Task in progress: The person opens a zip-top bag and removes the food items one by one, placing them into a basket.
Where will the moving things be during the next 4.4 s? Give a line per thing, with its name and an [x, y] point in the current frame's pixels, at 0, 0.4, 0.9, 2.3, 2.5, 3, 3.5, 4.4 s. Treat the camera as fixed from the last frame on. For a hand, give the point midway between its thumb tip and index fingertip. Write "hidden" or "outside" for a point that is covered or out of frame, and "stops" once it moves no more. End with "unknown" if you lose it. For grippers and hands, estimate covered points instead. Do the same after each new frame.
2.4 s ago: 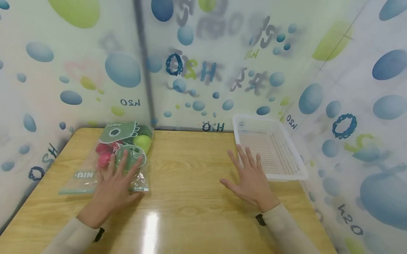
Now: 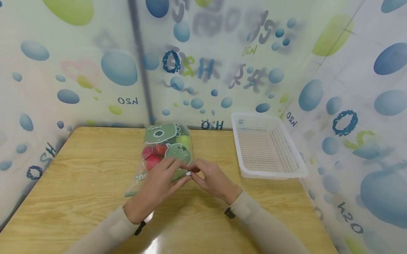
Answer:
clear zip-top bag with green print: [163, 154] [163, 153] [164, 152] [173, 146] [173, 146] [174, 150] stops
light green apple: [183, 143] [182, 143] [183, 142] [178, 157] [179, 158] [180, 160] [184, 163] [188, 164]
red apple: [153, 162] [152, 162] [151, 160] [161, 159] [162, 160] [165, 162] [170, 166] [179, 171]
orange-red tomato: [160, 150] [159, 149] [161, 150] [168, 148] [169, 148] [171, 148] hidden hidden
left hand: [185, 173] [182, 171] [173, 170] [142, 175] [140, 176] [163, 171] [181, 161] [174, 155]
right hand: [185, 173] [184, 172] [190, 167] [203, 154] [205, 153] [205, 155] [205, 159] [187, 166]

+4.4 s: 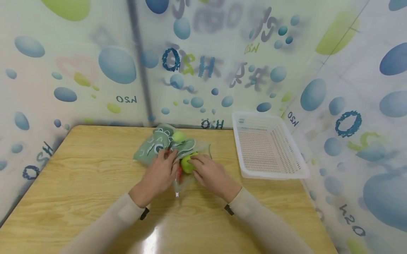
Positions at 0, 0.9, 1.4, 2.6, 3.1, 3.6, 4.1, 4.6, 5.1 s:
clear zip-top bag with green print: [172, 152] [170, 154] [164, 154] [156, 157] stops
light green apple: [188, 164] [186, 168] [190, 168] [247, 127] [254, 128] [255, 134] stops
red apple: [179, 171] [177, 171] [173, 169] [163, 169] stops
dark green avocado: hidden hidden [178, 153] [166, 151] stops
left hand: [174, 155] [168, 153] [162, 153] [149, 154] stops
right hand: [186, 167] [179, 168] [185, 169] [243, 127] [252, 129] [255, 134] [254, 132] [243, 125] [216, 133]

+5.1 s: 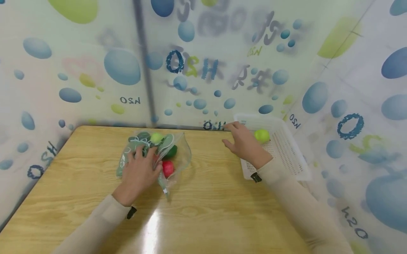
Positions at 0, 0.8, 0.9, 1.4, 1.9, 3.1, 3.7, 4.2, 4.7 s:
red apple: [167, 168] [167, 168] [167, 168] [166, 167] [166, 168] [184, 159] [203, 149] [231, 136] [247, 130]
right hand: [219, 134] [168, 164] [166, 165] [158, 166] [159, 167] [178, 160] [197, 151] [226, 137] [243, 129]

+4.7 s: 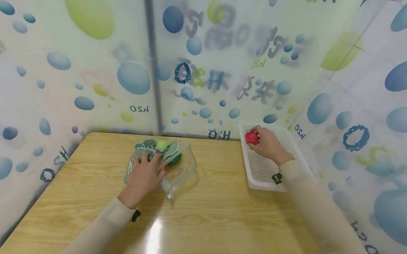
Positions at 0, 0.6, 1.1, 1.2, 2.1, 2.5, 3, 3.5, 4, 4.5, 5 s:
right hand: [247, 138] [248, 141] [247, 143] [247, 143] [232, 133] [204, 147] [174, 164] [168, 158] [169, 169] [171, 168] [173, 161]

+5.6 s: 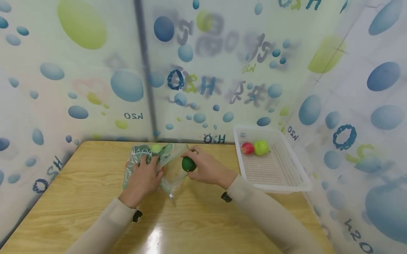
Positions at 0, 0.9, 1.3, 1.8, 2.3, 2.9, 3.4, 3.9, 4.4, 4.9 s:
dark green avocado: [189, 164] [234, 146] [249, 146] [263, 149] [268, 155] stops
right hand: [181, 165] [227, 147] [243, 147] [259, 152] [266, 159] [265, 157] [251, 144] [216, 148] [170, 167] [154, 164]

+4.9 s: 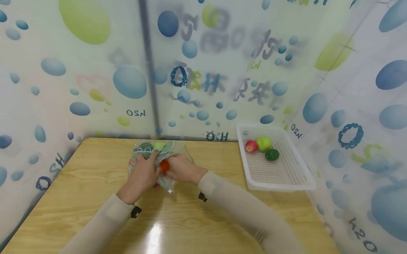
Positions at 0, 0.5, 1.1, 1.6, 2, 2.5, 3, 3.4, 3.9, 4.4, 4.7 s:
orange-red tomato: [165, 166] [165, 166] [169, 169] [173, 170] [177, 169] [186, 168] [200, 162] [219, 155] [244, 144] [254, 146] [256, 152]
right hand: [157, 162] [159, 165] [162, 167] [164, 169] [171, 170] [179, 169] [193, 163] [212, 156] [238, 145] [250, 148] [252, 153]

